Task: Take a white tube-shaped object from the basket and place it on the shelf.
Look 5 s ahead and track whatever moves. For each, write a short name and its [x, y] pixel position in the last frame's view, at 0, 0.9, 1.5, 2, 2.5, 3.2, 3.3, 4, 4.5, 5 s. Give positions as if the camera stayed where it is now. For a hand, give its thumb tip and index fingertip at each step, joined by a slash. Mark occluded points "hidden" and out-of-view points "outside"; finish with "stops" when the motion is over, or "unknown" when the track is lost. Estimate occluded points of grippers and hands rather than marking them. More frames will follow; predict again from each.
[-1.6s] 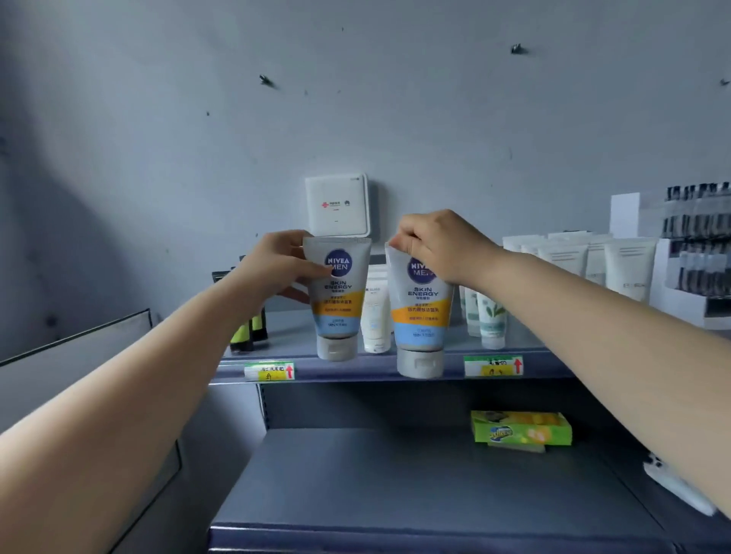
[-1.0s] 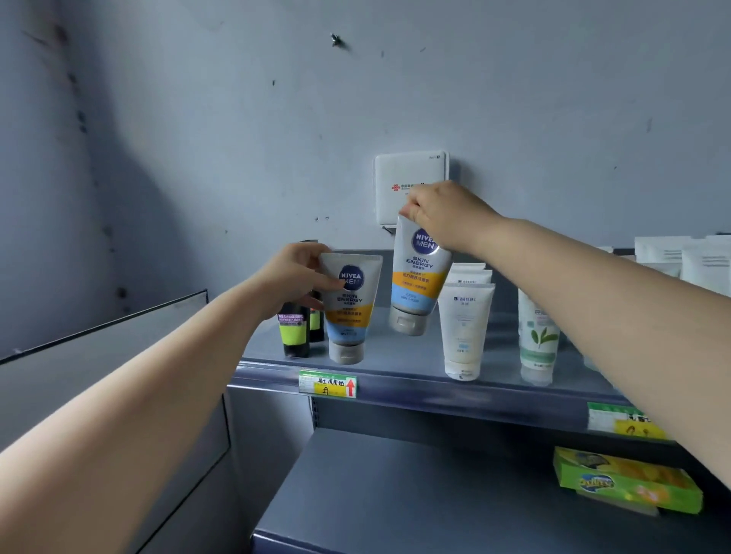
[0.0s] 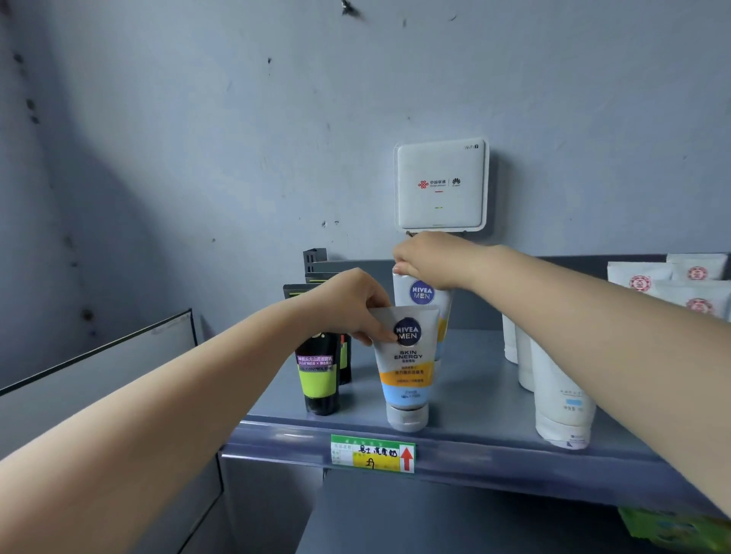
Nivea Men face wash tube: [425, 299] [408, 299] [406, 305] [406, 305] [406, 305] hidden hidden hidden hidden hidden
left hand: [396, 340]/[389, 332] [376, 321]/[380, 314] [389, 270]/[385, 273] [479, 249]/[477, 233] outside unknown
right hand: [393, 262]/[407, 265] [405, 305]/[407, 300] [428, 252]/[427, 256] [552, 252]/[549, 250] outside unknown

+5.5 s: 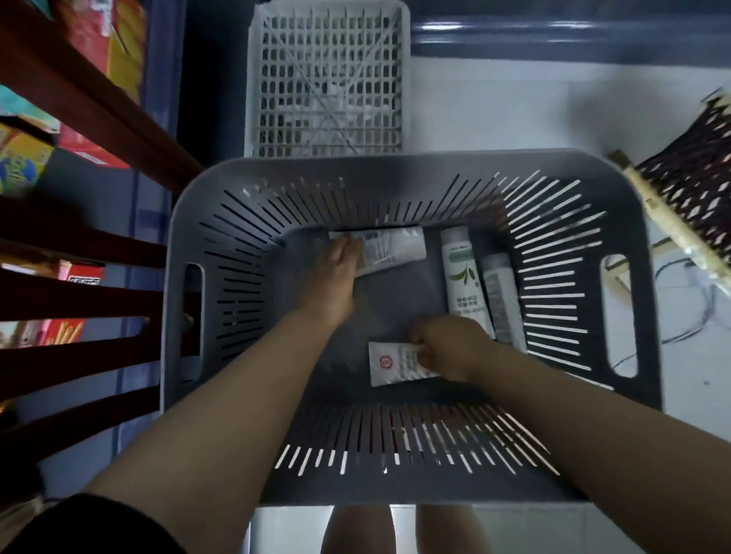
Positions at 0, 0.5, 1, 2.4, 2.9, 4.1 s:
white Manting tube with blue label: [383, 249] [384, 252] [336, 263] hidden hidden hidden
white green-tea cleanser tube: [409, 362] [418, 349] [429, 315] hidden hidden hidden
left hand: [346, 288]/[354, 235] [346, 272]/[345, 244] [303, 226]/[307, 229] unknown
right hand: [417, 349]/[412, 335] [396, 343]/[399, 326] [407, 286]/[401, 265] unknown

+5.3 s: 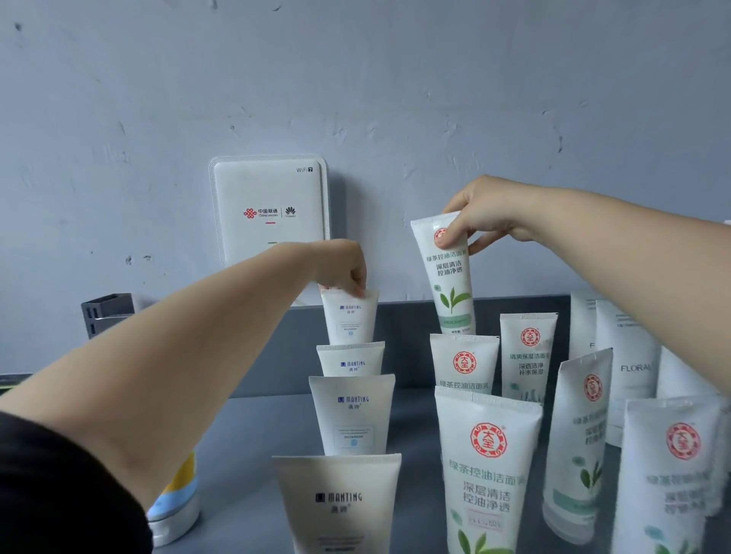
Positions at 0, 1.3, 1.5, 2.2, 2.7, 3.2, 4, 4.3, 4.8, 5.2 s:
white Manting tube with blue label: [349, 319] [356, 334] [357, 334] [365, 340] [365, 340] [365, 340] [365, 340] [365, 340] [365, 340] hidden
white green-tea cleanser tube: [449, 280] [434, 328] [438, 327] [474, 326] [474, 326] [474, 326] hidden hidden hidden hidden
white green-tea cleanser tube with sticker: [484, 480] [484, 480] [484, 480] [484, 480] [504, 525] [521, 535] [540, 551] outside outside outside
white green-tea cleanser tube: [578, 445] [578, 445] [578, 445] [578, 445] [572, 444] [586, 450] [589, 465] [589, 465] hidden hidden
left hand: [364, 294]/[357, 295] [366, 329]/[364, 330] [366, 328]/[367, 325] [505, 352]/[488, 342] [521, 451]/[512, 440] [528, 438]/[529, 435] [521, 423]/[512, 422] [524, 437]/[512, 426] outside unknown
right hand: [440, 248]/[438, 238] [441, 335]/[443, 322] [447, 338]/[446, 323] [508, 298]/[508, 299] [583, 377]/[583, 377] [593, 375]/[592, 372] [683, 320]/[635, 320] outside/[671, 304] outside unknown

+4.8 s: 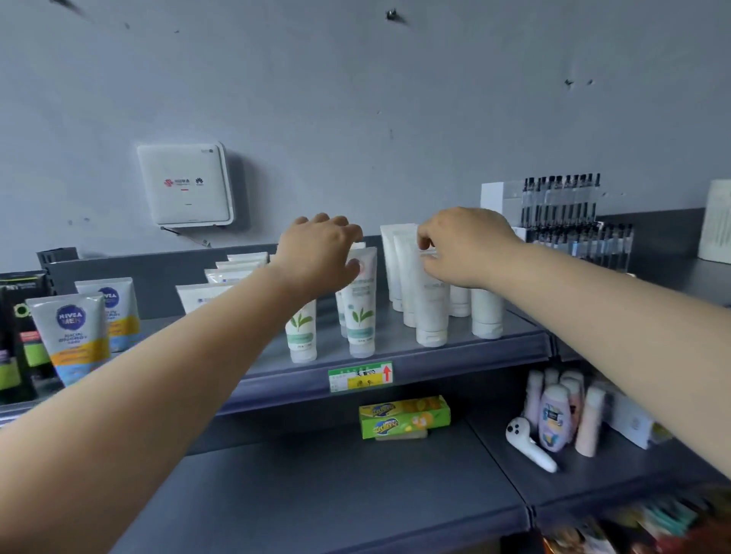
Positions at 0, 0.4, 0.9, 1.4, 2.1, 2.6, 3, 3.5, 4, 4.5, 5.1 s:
left hand: [360, 251]/[359, 230] [548, 319]/[542, 287] outside outside outside outside outside outside outside outside outside
right hand: [430, 248]/[420, 244] [606, 337]/[595, 308] outside outside outside outside outside outside outside outside outside

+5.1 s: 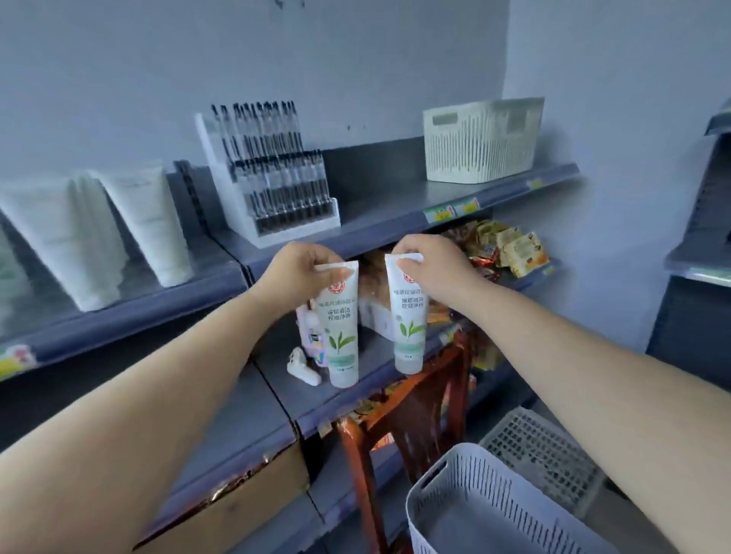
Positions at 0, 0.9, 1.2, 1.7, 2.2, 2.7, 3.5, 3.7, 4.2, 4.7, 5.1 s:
white green-tea cleanser tube: [339, 323] outside outside outside outside outside outside outside outside outside outside
white green-tea cleanser tube: [408, 312] outside outside outside outside outside outside outside outside outside outside
left hand: [349, 272]/[345, 279] outside outside outside outside outside outside outside outside outside outside
right hand: [404, 258]/[391, 261] outside outside outside outside outside outside outside outside outside outside

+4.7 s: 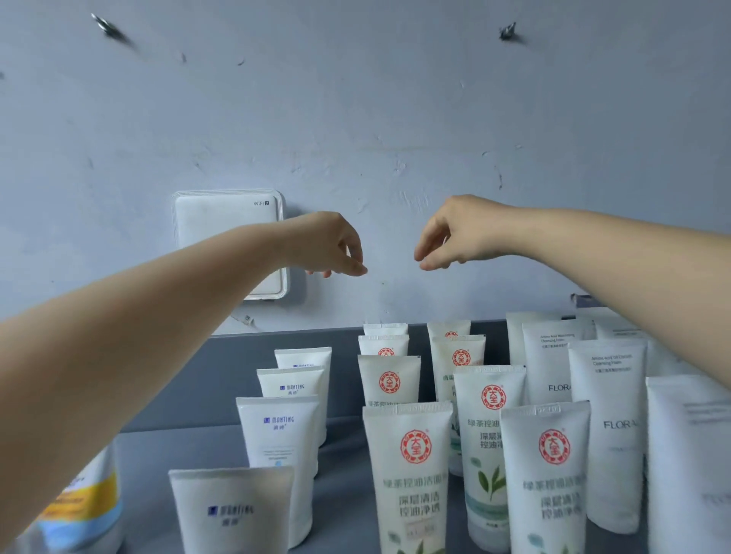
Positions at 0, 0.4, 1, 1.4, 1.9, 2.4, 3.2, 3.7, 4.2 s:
Nivea Men face wash tube: [82, 505] [82, 505] [82, 505] [82, 505] [82, 505] [82, 505] [82, 505] [67, 439] [64, 440]
left hand: [365, 270]/[358, 271] [265, 275]/[259, 269] outside outside outside outside outside outside outside
right hand: [418, 266]/[415, 264] [306, 261]/[307, 263] outside outside/[1, 405] outside outside [32, 417]/[66, 388] [68, 437]/[60, 436] [66, 439]/[61, 436]

